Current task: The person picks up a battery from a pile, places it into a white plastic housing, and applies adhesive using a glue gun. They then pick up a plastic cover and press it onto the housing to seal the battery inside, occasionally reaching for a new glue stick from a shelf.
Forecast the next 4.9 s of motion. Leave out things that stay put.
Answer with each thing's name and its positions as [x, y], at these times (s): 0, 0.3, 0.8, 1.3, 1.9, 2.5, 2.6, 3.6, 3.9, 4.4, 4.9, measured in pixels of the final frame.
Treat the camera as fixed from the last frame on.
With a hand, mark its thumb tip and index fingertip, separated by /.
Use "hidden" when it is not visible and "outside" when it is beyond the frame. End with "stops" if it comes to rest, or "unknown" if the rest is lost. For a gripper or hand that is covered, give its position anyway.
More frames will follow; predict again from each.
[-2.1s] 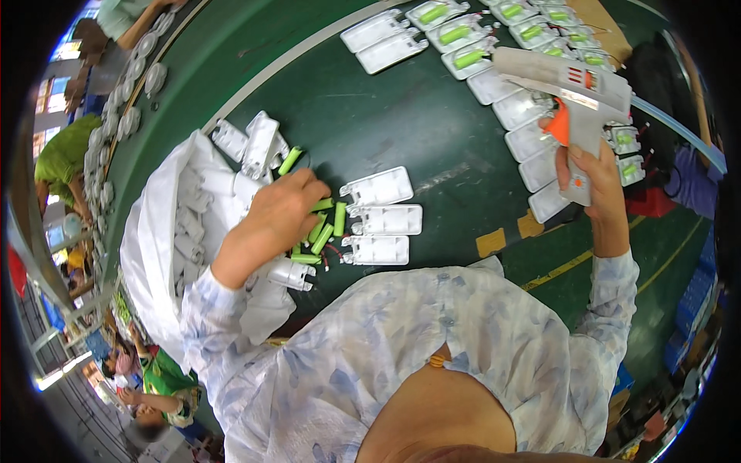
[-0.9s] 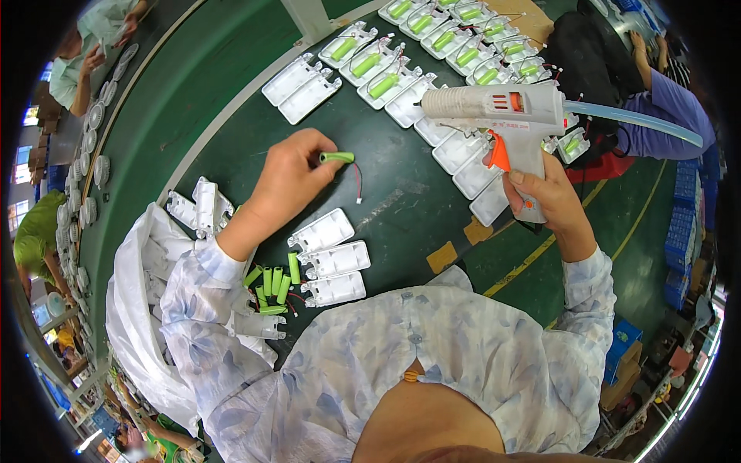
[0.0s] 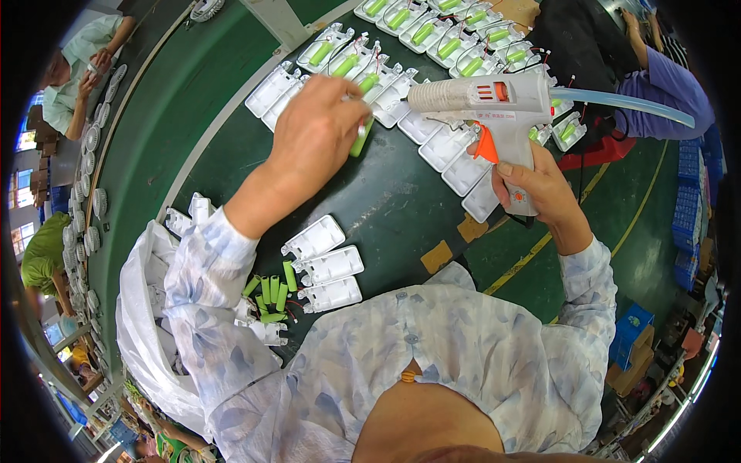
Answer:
white hot glue gun with orange trigger: [500, 110] [501, 114] [507, 108] [505, 107] [502, 101] [521, 103] [522, 103] [513, 79] [528, 136] [525, 137] [522, 135]
green battery with wire lead: [361, 137] [393, 104] stops
green battery with wire lead: hidden hidden hidden hidden hidden hidden hidden [282, 174] [311, 148] [331, 139] [356, 130]
left hand: [356, 121]/[362, 113] [393, 84]/[397, 79] [377, 87]/[389, 71] [302, 248]/[299, 219] [292, 291]/[274, 258] [315, 212]/[307, 192] [327, 210]/[320, 202] [282, 175]/[276, 172] [311, 148]/[304, 139] [318, 149]/[321, 142] [354, 112]/[347, 107]
right hand: [503, 163]/[480, 146] [503, 169]/[488, 156] [504, 164]/[489, 151] [504, 167]/[490, 157] [512, 157]/[480, 137] [524, 162]/[494, 127] [524, 163]/[492, 127] [526, 152]/[509, 142] [523, 201]/[501, 166] [524, 195]/[512, 179] [519, 193]/[509, 181]

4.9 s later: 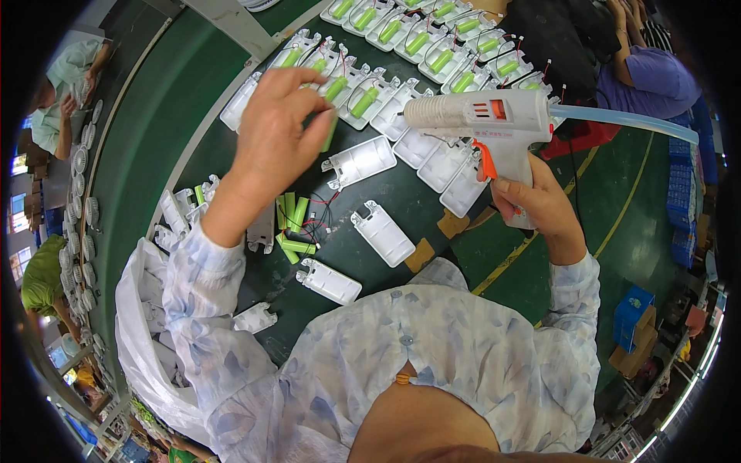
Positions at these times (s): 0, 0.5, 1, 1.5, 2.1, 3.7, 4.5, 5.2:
white hot glue gun with orange trigger: [498, 125] [505, 133] [506, 136] [502, 122] [517, 137] [518, 164] [521, 168] [527, 176]
green battery with wire lead: [328, 133] [366, 124] [398, 117] stops
green battery with wire lead: hidden hidden hidden hidden [294, 202] [283, 160] [356, 147] [419, 137]
left hand: [326, 116]/[318, 112] [405, 96]/[399, 93] [396, 99]/[399, 86] [308, 184]/[304, 178] [296, 203]/[289, 196] [295, 166]/[268, 169] [348, 123]/[349, 119] [421, 114]/[426, 113]
right hand: [498, 184]/[489, 173] [502, 190]/[487, 172] [502, 193]/[488, 176] [498, 180]/[483, 165] [511, 194]/[491, 155] [512, 221]/[501, 207] [516, 225]/[498, 201] [518, 231]/[499, 197]

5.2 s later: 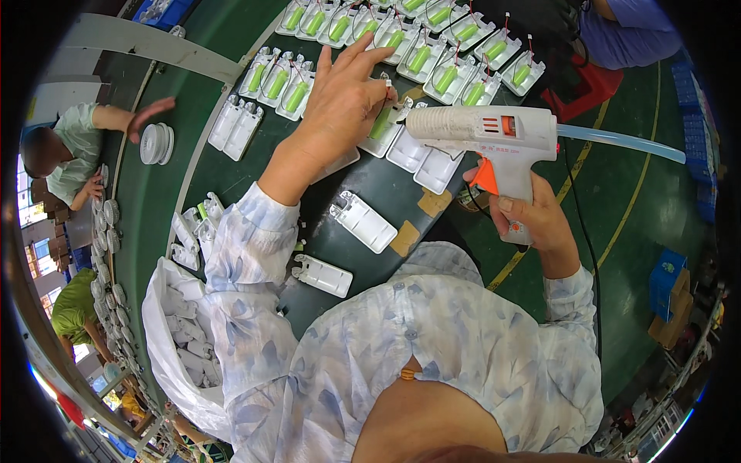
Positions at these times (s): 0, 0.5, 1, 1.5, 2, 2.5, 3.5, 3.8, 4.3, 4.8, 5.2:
white hot glue gun with orange trigger: [505, 139] [501, 138] [487, 127] [501, 136] [510, 137] [522, 153] [515, 163] [521, 168] [524, 168] [519, 156] [522, 162]
green battery with wire lead: hidden hidden hidden hidden [275, 206] [261, 169] [376, 149] [413, 150] [410, 149] stops
left hand: [383, 99]/[387, 96] [384, 112]/[385, 110] [304, 131]/[309, 124] [265, 193]/[257, 190] [278, 203]/[268, 199] [249, 174]/[247, 166] [362, 138]/[366, 130] [408, 129]/[415, 123] [406, 128]/[415, 114] [308, 175]/[307, 153] [251, 211]/[245, 200]
right hand: [501, 200]/[481, 167] [496, 202]/[477, 172] [489, 189]/[471, 171] [500, 198]/[479, 172] [507, 200]/[483, 158] [517, 213]/[495, 180] [510, 224]/[496, 197] [514, 230]/[499, 196] [513, 231]/[499, 198] [511, 217]/[494, 199] [515, 220]/[500, 202]

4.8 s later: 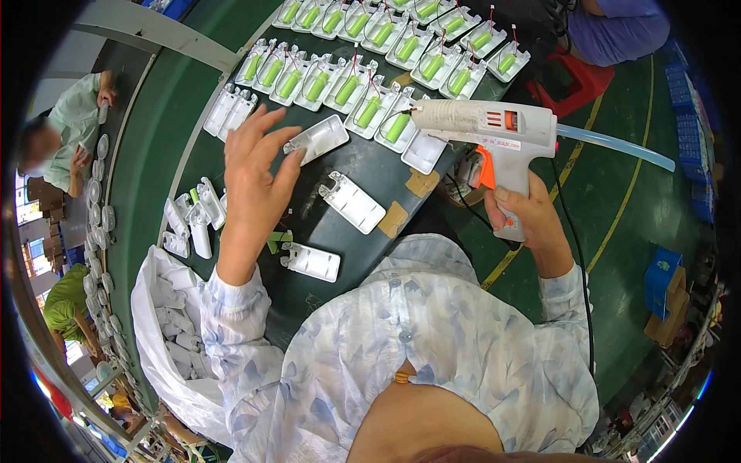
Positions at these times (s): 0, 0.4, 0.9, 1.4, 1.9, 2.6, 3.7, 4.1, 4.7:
white hot glue gun with orange trigger: [505, 134] [508, 140] [514, 143] [511, 140] [513, 143] [527, 165] [530, 174] [530, 176] [527, 165]
green battery with wire lead: hidden [276, 237] [276, 237] [289, 241] [269, 211] [277, 222] [424, 149] [420, 149] [415, 139]
green battery with wire lead: hidden [256, 206] [256, 206] [256, 206] [252, 185] stops
green battery with wire lead: hidden [268, 244] [268, 244] [274, 215] [281, 181] [286, 176] stops
left hand: [298, 154]/[297, 132] [242, 192]/[236, 182] [267, 204]/[256, 208] [286, 217]/[274, 222] [250, 196]/[250, 190] [269, 209]/[265, 205] [430, 132]/[428, 129] [425, 131]/[424, 128] [379, 190]/[381, 183]
right hand: [499, 193]/[482, 178] [503, 197]/[488, 182] [511, 198]/[487, 166] [509, 197]/[487, 161] [511, 198]/[489, 163] [522, 223]/[508, 202] [521, 232]/[504, 205] [522, 233]/[505, 205] [516, 221]/[504, 202]

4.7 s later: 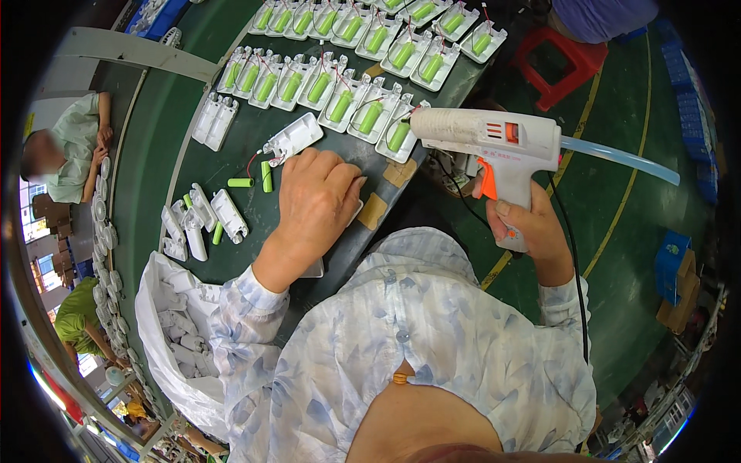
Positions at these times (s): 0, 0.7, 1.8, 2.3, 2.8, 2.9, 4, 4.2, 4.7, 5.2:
white hot glue gun with orange trigger: [507, 145] [512, 155] [381, 105] [374, 103] [390, 105] [390, 104] [335, 91] [316, 94] [310, 95] [335, 86]
green battery with wire lead: [266, 177] hidden [254, 197] [231, 248] stops
white plastic housing: [294, 138] [297, 136] [278, 177] [266, 175] [290, 199] [290, 197] [229, 134] stops
white plastic housing: [350, 211] [350, 211] [350, 211] [350, 211] [333, 196] [333, 195] [247, 141] stops
white plastic housing: hidden hidden hidden hidden hidden hidden hidden hidden [175, 230] [235, 219]
white plastic housing: hidden hidden hidden hidden hidden hidden hidden [194, 232] [204, 234] [233, 226]
left hand: [356, 184]/[356, 176] [301, 169]/[297, 157] [262, 202]/[247, 188] [312, 212]/[293, 189] [347, 233]/[332, 209] [350, 232]/[335, 212] [208, 173]/[200, 171] [198, 238]/[189, 234] [204, 250]/[194, 218] [237, 236]/[227, 189]
right hand: [499, 205]/[486, 186] [510, 213]/[489, 180] [388, 177]/[354, 135] [379, 178]/[347, 135] [393, 181]/[358, 136] [393, 181]/[358, 136] [349, 164]/[321, 123] [336, 161]/[310, 126] [325, 162]/[310, 123] [349, 155]/[323, 122]

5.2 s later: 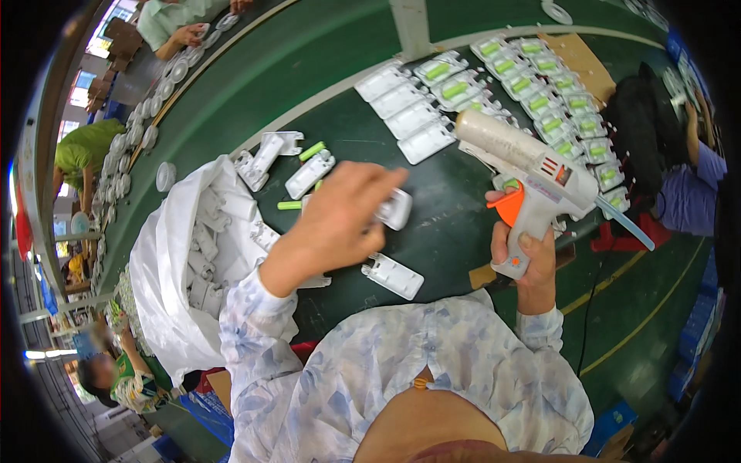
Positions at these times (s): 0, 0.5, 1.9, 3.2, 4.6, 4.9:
white hot glue gun with orange trigger: [544, 176] [555, 185] [563, 190] [578, 199] [593, 197] [597, 205]
white plastic housing: [394, 275] [394, 275] [394, 275] [490, 239] [488, 250] [488, 250]
white plastic housing: [391, 207] [455, 199] [458, 220] [466, 198] stops
white plastic housing: [343, 194] [401, 216] [442, 189] [451, 178] stops
white plastic housing: [310, 220] [310, 220] [310, 220] [310, 220] [293, 222] [351, 235]
left hand: [364, 216]/[395, 172] [386, 210]/[383, 181] [432, 210]/[438, 206] [445, 255]/[448, 248] [309, 228]/[297, 220] [337, 254]/[339, 248]
right hand: [526, 236]/[507, 185] [537, 241]/[515, 191] [540, 246]/[519, 194] [554, 253]/[538, 198] [574, 262]/[559, 197] [575, 261]/[563, 204]

